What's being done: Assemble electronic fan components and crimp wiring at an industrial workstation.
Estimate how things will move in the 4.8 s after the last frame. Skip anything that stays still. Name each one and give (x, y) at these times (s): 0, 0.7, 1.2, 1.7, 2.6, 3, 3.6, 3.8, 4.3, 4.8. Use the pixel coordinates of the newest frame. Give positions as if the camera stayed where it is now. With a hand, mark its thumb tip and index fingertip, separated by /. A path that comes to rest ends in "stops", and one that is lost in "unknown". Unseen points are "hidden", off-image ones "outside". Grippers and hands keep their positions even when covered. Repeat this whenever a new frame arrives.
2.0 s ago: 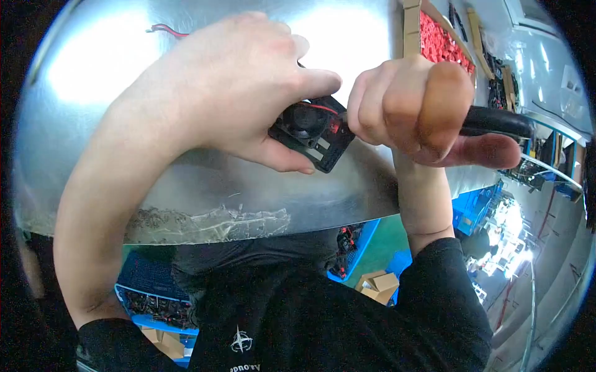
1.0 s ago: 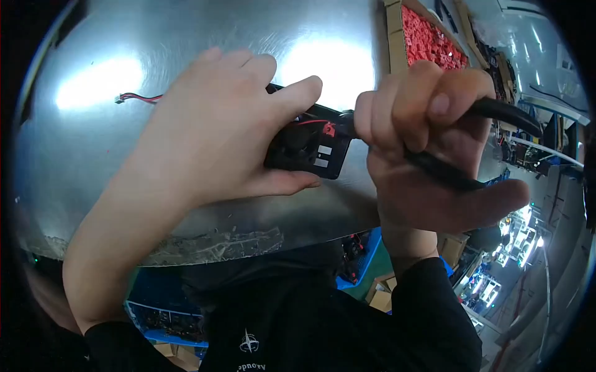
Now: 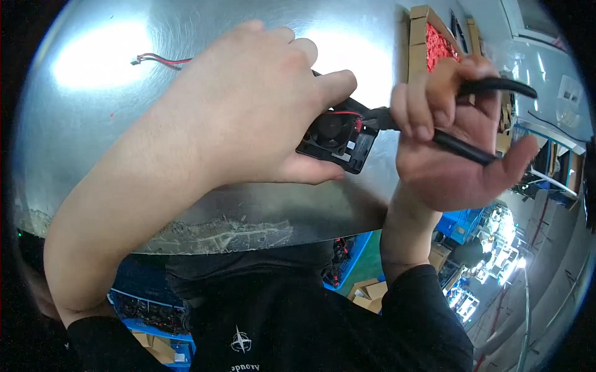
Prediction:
black dual-fan housing with red wires: (321, 128) (323, 122) (317, 123) (319, 113) (316, 105) (310, 113) (319, 115) (323, 118) (327, 116) (328, 118)
black-handled pliers: (433, 119) (429, 103) (453, 105) (466, 105) (459, 97) (458, 87) (463, 130) (456, 124) (452, 124) (446, 133)
left hand: (305, 158)/(326, 81) (299, 160)/(321, 83) (290, 150)/(318, 75) (292, 138)/(334, 74) (308, 137)/(326, 70) (300, 145)/(327, 73) (314, 152)/(315, 80) (314, 157)/(316, 80) (318, 152)/(317, 78) (315, 150)/(314, 80)
right hand: (544, 146)/(469, 41) (556, 195)/(416, 52) (536, 132)/(426, 92) (527, 125)/(437, 108) (480, 128)/(436, 126) (476, 127)/(436, 135) (536, 197)/(498, 108) (539, 177)/(488, 78) (539, 202)/(493, 71) (519, 174)/(464, 99)

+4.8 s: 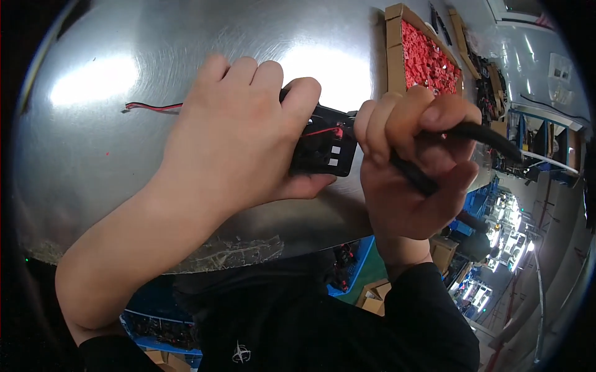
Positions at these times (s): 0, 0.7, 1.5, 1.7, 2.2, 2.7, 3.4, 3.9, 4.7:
black dual-fan housing with red wires: (309, 139) (313, 133) (312, 135) (311, 135) (306, 143) (310, 143) (296, 139) (299, 141) (300, 143)
black-handled pliers: (413, 151) (443, 138) (425, 166) (406, 197) (425, 154) (423, 140) (419, 112) (446, 133) (415, 110)
left hand: (301, 170)/(291, 106) (311, 162)/(285, 102) (304, 165)/(285, 104) (309, 166)/(279, 104) (295, 170)/(281, 106) (297, 170)/(286, 103) (286, 169)/(282, 92) (283, 176)/(302, 98) (294, 176)/(295, 98)
right hand: (496, 182)/(431, 114) (516, 208)/(472, 101) (499, 205)/(415, 145) (444, 259)/(383, 166) (521, 229)/(446, 127) (529, 201)/(452, 104) (530, 126)/(394, 103) (492, 136)/(412, 148) (478, 128)/(378, 159)

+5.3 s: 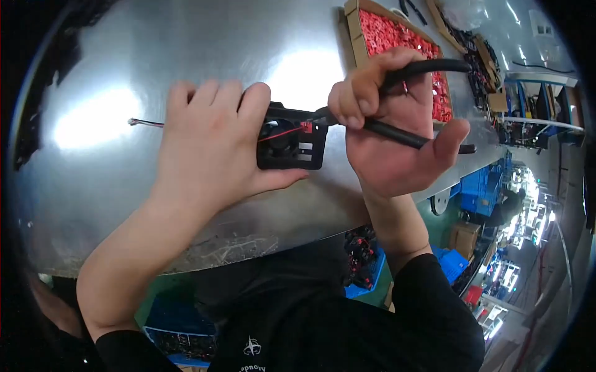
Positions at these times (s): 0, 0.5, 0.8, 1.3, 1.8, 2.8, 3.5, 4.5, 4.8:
black dual-fan housing with red wires: (272, 138) (276, 139) (271, 135) (273, 141) (262, 139) (306, 177) (274, 141) (306, 115) (286, 119)
black-handled pliers: (386, 108) (371, 132) (321, 201) (384, 117) (365, 155) (306, 159) (297, 106) (413, 96) (335, 96)
left hand: (286, 169)/(253, 110) (281, 172)/(251, 116) (273, 165)/(247, 116) (290, 171)/(250, 121) (280, 165)/(247, 117) (209, 70)/(202, 54) (279, 195)/(266, 159) (286, 135)/(265, 88) (289, 143)/(262, 99)
right hand: (490, 130)/(391, 44) (468, 164)/(354, 84) (317, 264)/(279, 180) (480, 150)/(371, 69) (413, 244)/(312, 93) (290, 185)/(279, 139) (284, 110)/(285, 66) (517, 145)/(451, 29) (492, 111)/(340, 18)

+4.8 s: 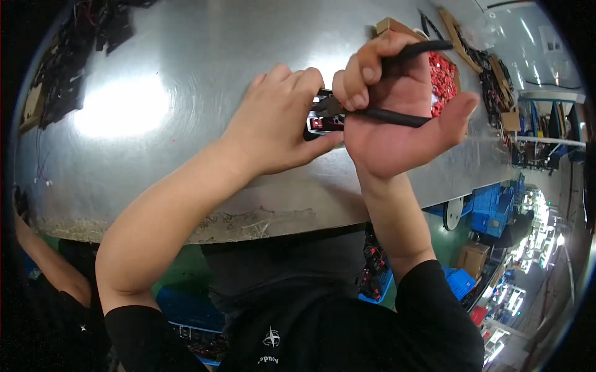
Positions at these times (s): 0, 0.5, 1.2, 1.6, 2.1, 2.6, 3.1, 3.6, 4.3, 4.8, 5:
black dual-fan housing with red wires: (330, 115) (331, 115) (333, 116) (330, 116) (329, 117) (335, 133) (347, 143) (348, 144) (335, 130) (322, 119) (333, 104)
black-handled pliers: (382, 93) (371, 96) (373, 101) (367, 97) (376, 97) (382, 90) (384, 83) (397, 82) (379, 110) (374, 129) (365, 153)
left hand: (330, 136)/(312, 96) (333, 134)/(316, 95) (334, 133)/(318, 92) (336, 136)/(318, 92) (330, 139)/(298, 96) (330, 145)/(305, 102) (331, 150)/(313, 103) (332, 151)/(320, 105) (326, 145)/(310, 97) (324, 141)/(297, 102) (322, 140)/(295, 103)
right hand: (490, 108)/(389, 39) (480, 101)/(377, 55) (483, 104)/(380, 49) (483, 105)/(368, 57) (469, 84)/(377, 76) (462, 71)/(383, 92) (459, 65)/(387, 100) (465, 71)/(381, 111) (491, 141)/(386, 61) (465, 196)/(360, 106) (405, 241)/(344, 130)

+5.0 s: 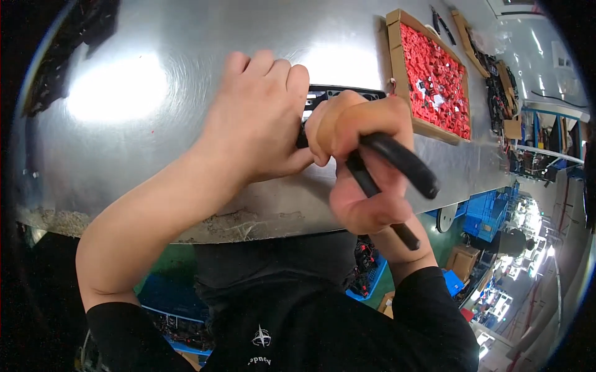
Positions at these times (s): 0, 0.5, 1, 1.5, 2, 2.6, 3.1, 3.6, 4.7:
black dual-fan housing with red wires: (333, 97) (325, 119) (309, 111) (328, 158) (382, 239) hidden hidden hidden hidden
black-handled pliers: (369, 163) (392, 116) (409, 129) (385, 156) (391, 246) (396, 251) (395, 179) (391, 178) (399, 173)
black dual-fan housing with red wires: hidden hidden hidden hidden hidden hidden hidden (198, 53) (255, 56)
left hand: (318, 136)/(291, 94) (325, 138)/(292, 98) (317, 135)/(287, 95) (289, 167)/(304, 116) (287, 176)/(319, 159) (305, 217)/(327, 184) (143, 46)/(127, 10) (216, 96)/(204, 59) (245, 13)/outside
right hand: (406, 272)/(346, 131) (510, 170)/(389, 65) (458, 164)/(359, 99) (344, 175)/(362, 139) (381, 247)/(384, 240) (375, 240)/(400, 223) (330, 193)/(379, 127) (373, 151)/(391, 127) (343, 37)/(356, 22)

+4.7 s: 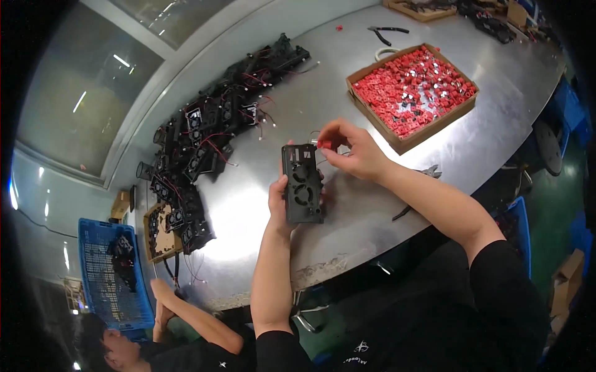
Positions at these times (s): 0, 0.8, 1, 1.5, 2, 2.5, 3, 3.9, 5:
black dual-fan housing with red wires: (303, 183) (312, 182) (313, 182) (311, 187) (319, 189) (327, 202) (325, 198) (325, 195) (327, 192)
small red plastic clip: (324, 144) (322, 155) (318, 157) (315, 160) hidden hidden hidden (341, 180) (343, 179)
left hand: (281, 173)/(291, 147) (312, 191)/(291, 149) (322, 195)/(292, 151) (321, 198)/(292, 154) (328, 200)/(315, 162) (331, 216)/(328, 173) (336, 211)/(324, 176) (342, 203)/(323, 175) (344, 203)/(326, 175)
right hand: (324, 149)/(322, 136) (319, 163)/(323, 157) (315, 164)/(319, 160) (313, 166)/(315, 161) (317, 154)/(320, 169) (328, 161)/(329, 160) (335, 170)/(341, 171) (337, 168)/(337, 167) (386, 116)/(384, 110)

